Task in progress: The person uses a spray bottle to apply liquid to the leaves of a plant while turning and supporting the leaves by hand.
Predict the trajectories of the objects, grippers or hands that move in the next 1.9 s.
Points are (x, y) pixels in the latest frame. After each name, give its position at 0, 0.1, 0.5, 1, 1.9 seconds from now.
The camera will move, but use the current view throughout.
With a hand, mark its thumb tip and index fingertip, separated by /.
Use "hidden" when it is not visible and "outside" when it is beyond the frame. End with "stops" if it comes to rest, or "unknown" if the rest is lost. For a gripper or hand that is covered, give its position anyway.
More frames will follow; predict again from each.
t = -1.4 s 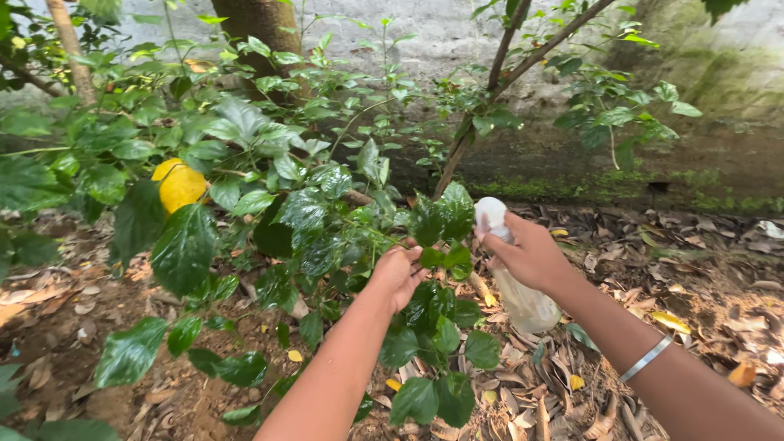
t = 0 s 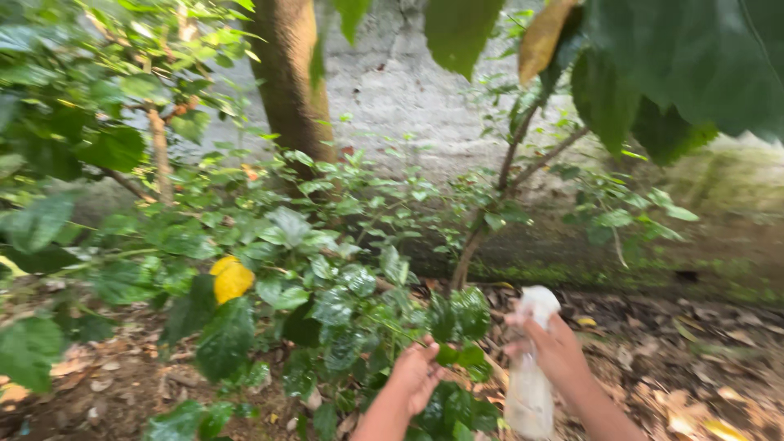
clear spray bottle with white trigger: (530, 371) (527, 377) (508, 351) (423, 327) (368, 353)
right hand: (524, 319)/(518, 313) (522, 326)/(516, 321) (501, 322)/(488, 316) (442, 290)/(409, 288) (408, 308)/(377, 310)

